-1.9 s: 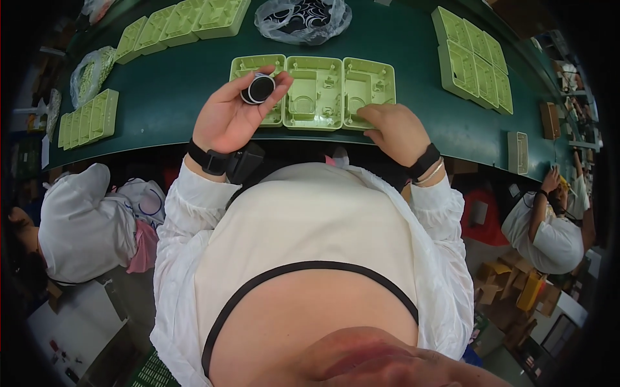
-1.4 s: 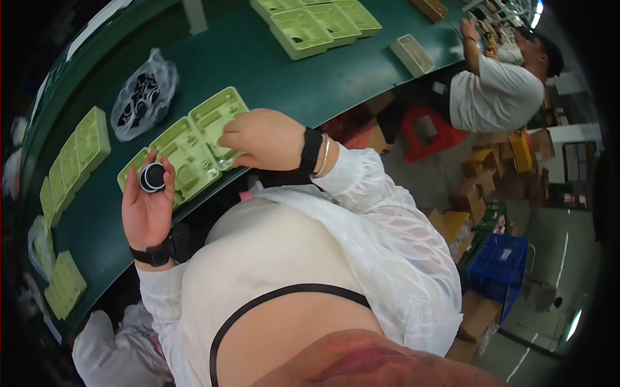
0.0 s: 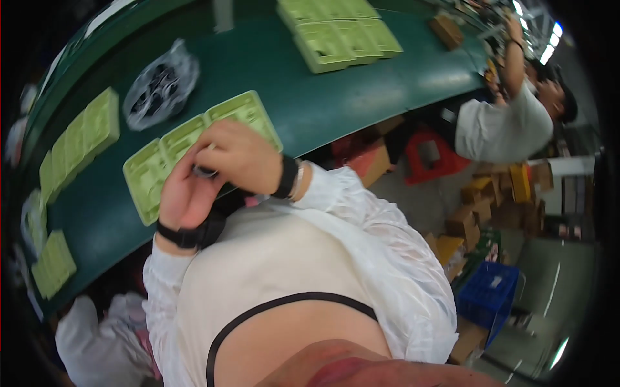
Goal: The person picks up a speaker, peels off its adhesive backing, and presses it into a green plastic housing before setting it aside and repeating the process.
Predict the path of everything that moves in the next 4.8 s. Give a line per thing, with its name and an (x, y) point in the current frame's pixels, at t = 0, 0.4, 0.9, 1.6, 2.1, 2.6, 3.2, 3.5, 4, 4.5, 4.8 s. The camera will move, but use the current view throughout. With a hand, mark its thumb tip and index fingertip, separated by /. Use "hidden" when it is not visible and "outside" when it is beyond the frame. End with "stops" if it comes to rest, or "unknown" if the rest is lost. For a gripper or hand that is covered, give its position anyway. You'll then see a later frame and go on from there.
stack of black round discs: (204, 171) (204, 164) (199, 158) (191, 162) (201, 168) (211, 173) (232, 177) (223, 185) hidden hidden hidden
black round speaker disc: hidden hidden (230, 138) (211, 142) (214, 151) (243, 168) (259, 160) (253, 158) (242, 143) (244, 150) (243, 148)
left hand: (194, 149)/(212, 136) (190, 145)/(207, 134) (213, 151)/(216, 145) (212, 150)/(215, 149) (217, 159)/(216, 157) (233, 175)/(234, 173) (238, 160)/(242, 163) (231, 165)/(236, 168) (208, 177)/(212, 156) (213, 178)/(222, 153) (217, 175)/(222, 153)
right hand: (211, 166)/(203, 160) (219, 158)/(214, 150) (231, 133)/(228, 123) (230, 154)/(217, 147) (231, 157)/(225, 149) (351, 166)/(348, 165) (299, 175)/(297, 154) (270, 161)/(268, 149) (248, 133)/(248, 127) (247, 141)/(246, 136) (246, 141)/(245, 136)

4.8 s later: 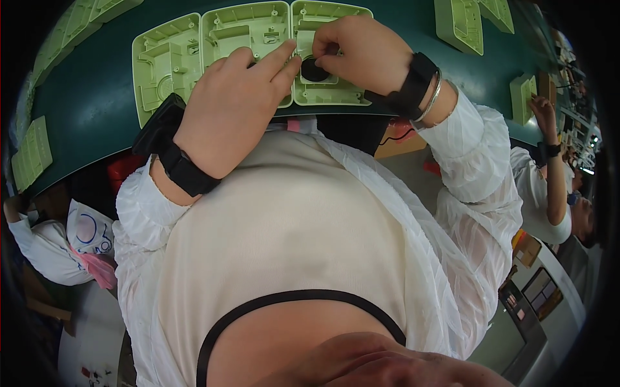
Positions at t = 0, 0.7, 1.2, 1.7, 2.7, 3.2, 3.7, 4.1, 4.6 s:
stack of black round discs: hidden hidden hidden hidden hidden hidden (247, 82) (233, 54) (249, 59)
black round speaker disc: (315, 69) (311, 69) (309, 71) (309, 76) (314, 77) (318, 73) (378, 83) hidden hidden
green plastic housing: (331, 53) (331, 53) (331, 53) (331, 53) (331, 53) (338, 58) (402, 74) (486, 90) (505, 60)
left hand: (268, 90)/(289, 64) (275, 89)/(288, 64) (273, 93)/(288, 63) (276, 97)/(290, 67) (277, 103)/(295, 69) (276, 96)/(296, 65) (274, 93)/(288, 62) (223, 30)/(269, 22) (225, 20)/(284, 39)
right hand: (325, 62)/(325, 55) (325, 63)/(322, 59) (319, 54)/(329, 52) (312, 65)/(319, 66) (317, 116)/(312, 71) (324, 113)/(314, 86) (385, 123)/(382, 100) (472, 113)/(477, 95) (471, 66)/(474, 47)

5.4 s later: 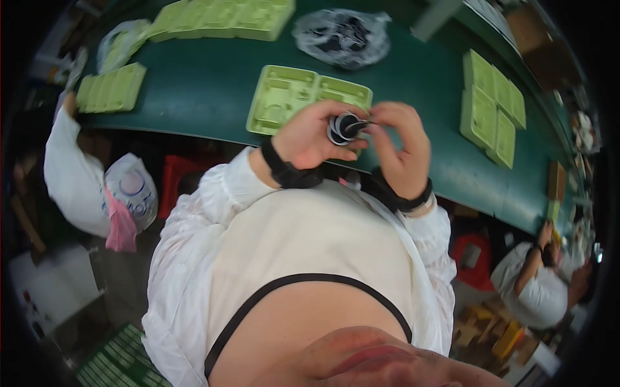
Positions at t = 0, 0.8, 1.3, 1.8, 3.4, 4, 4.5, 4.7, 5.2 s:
stack of black round discs: (342, 129) (338, 117) (336, 123) (337, 129) (320, 123) (336, 145) (290, 132) hidden hidden
black round speaker disc: (358, 125) (365, 119) (361, 119) (356, 122) (348, 141) (369, 142) (361, 124) (339, 127) (333, 132)
left hand: (351, 102)/(364, 113) (361, 126)/(360, 123) (359, 129)/(359, 127) (356, 137)/(354, 131) (333, 138)/(337, 138) (346, 132)/(353, 139) (313, 140)/(319, 133) (291, 137)/(297, 118) (304, 152)/(315, 129)
right hand: (376, 127)/(378, 118) (374, 132)/(373, 123) (370, 138)/(369, 131) (369, 139)/(368, 132) (476, 222)/(473, 219) (421, 200)/(432, 190) (372, 134)/(370, 123) (350, 127)/(350, 119) (339, 127)/(338, 122)

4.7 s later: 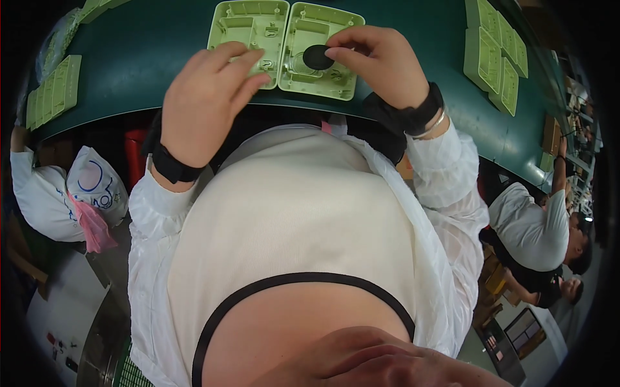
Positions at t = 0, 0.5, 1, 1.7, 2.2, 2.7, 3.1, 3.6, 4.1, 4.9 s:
black round speaker disc: (318, 57) (308, 66) (302, 64) (303, 54) (305, 63) (324, 65) (322, 63) (333, 59) (341, 59) (462, 63)
green plastic housing: (321, 51) (321, 51) (321, 51) (321, 51) (321, 51) (321, 51) (321, 51) (353, 48) (358, 46) (464, 59)
left hand: (255, 77)/(259, 50) (274, 94)/(285, 63) (269, 91)/(278, 60) (269, 82)/(279, 50) (276, 87)/(286, 55) (297, 95)/(305, 66) unknown
right hand: (333, 56)/(332, 46) (317, 58)/(314, 53) (311, 57)/(313, 53) (314, 45)/(323, 47) (315, 54)/(323, 55) (333, 102)/(332, 58) (328, 98)/(321, 55) (338, 88)/(336, 60) (353, 95)/(350, 76) (461, 82)/(463, 68)

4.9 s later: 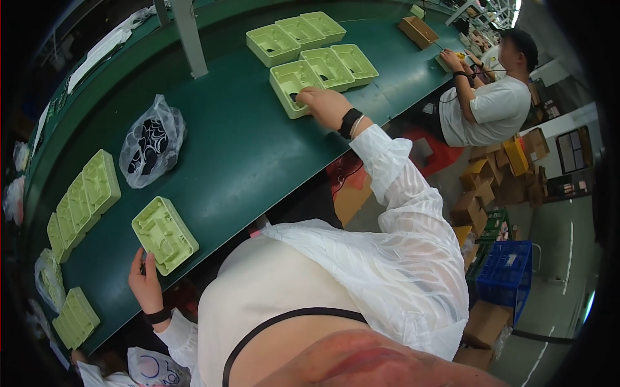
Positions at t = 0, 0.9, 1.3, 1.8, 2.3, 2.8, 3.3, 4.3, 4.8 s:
stack of black round discs: hidden (149, 270) (151, 267) (162, 259) (177, 246) hidden hidden (155, 257) (193, 227)
green plastic housing: (355, 64) (398, 53) stops
green plastic housing: (297, 88) (369, 67) stops
green plastic housing: (165, 235) (165, 237) (169, 236) (183, 227) (196, 216) (206, 208) (210, 198) (206, 197) (195, 210)
green plastic housing: (101, 181) (101, 181) (101, 181) (101, 181) (101, 181) (101, 181) (103, 191) (171, 227) (167, 232)
green plastic housing: (82, 202) (82, 202) (82, 202) (82, 202) (82, 202) (82, 202) (83, 209) (138, 249) (145, 255)
green plastic housing: (327, 69) (383, 58) stops
green plastic housing: (272, 45) (272, 45) (273, 43) (337, 35) stops
green plastic housing: (299, 33) (299, 33) (304, 30) (364, 31) (357, 32) stops
green plastic housing: (324, 26) (324, 26) (327, 25) (379, 26) stops
left hand: (148, 254)/(141, 247) (156, 258)/(153, 250) (160, 258)/(158, 252) (172, 250)/(170, 242) (188, 241)/(187, 230) (94, 231)/(92, 231) (94, 207)/(91, 216) (159, 244)/(156, 254) (171, 216)/(193, 204)
right hand: (310, 110)/(300, 100) (282, 59)/(296, 35) (266, 56)/(288, 37) (329, 42)/(348, 33) (246, 197)/(229, 175) (244, 234)/(233, 223) (250, 213)/(245, 209) (243, 214)/(236, 206) (203, 231)/(184, 216)

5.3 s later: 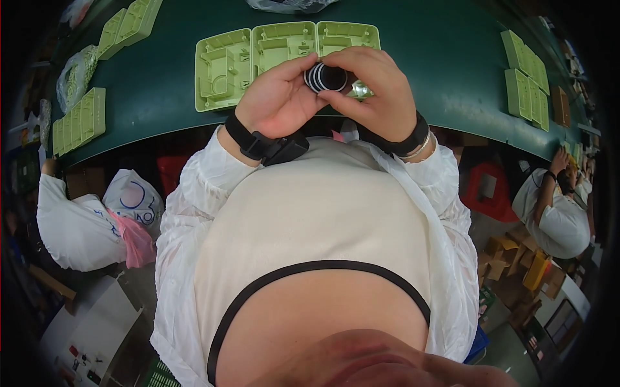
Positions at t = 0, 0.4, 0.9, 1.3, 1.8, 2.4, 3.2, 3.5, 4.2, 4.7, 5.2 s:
stack of black round discs: (322, 77) (323, 77) (321, 79) (325, 78) (309, 76) (295, 66) (298, 65) (299, 65) (334, 81) (342, 91) (345, 85)
black round speaker disc: hidden hidden hidden hidden (354, 61) (329, 60) (329, 57) (328, 60) (369, 90) stops
left hand: (305, 53)/(337, 54) (308, 51)/(339, 51) (308, 53)/(340, 55) (316, 52)/(343, 50) (316, 57)/(336, 61) (328, 67)/(331, 66) (328, 66)/(330, 66) (326, 67)/(328, 67) (357, 94)/(355, 95) (359, 80)/(356, 84) (357, 77)/(357, 79)
right hand: (332, 94)/(328, 61) (330, 95)/(326, 64) (328, 92)/(327, 63) (337, 80)/(334, 62) (360, 63)/(364, 52) (347, 73)/(340, 60) (347, 73)/(341, 61) (342, 76)/(338, 65) (391, 92)/(389, 84) (450, 148)/(447, 148) (420, 113)/(445, 101)

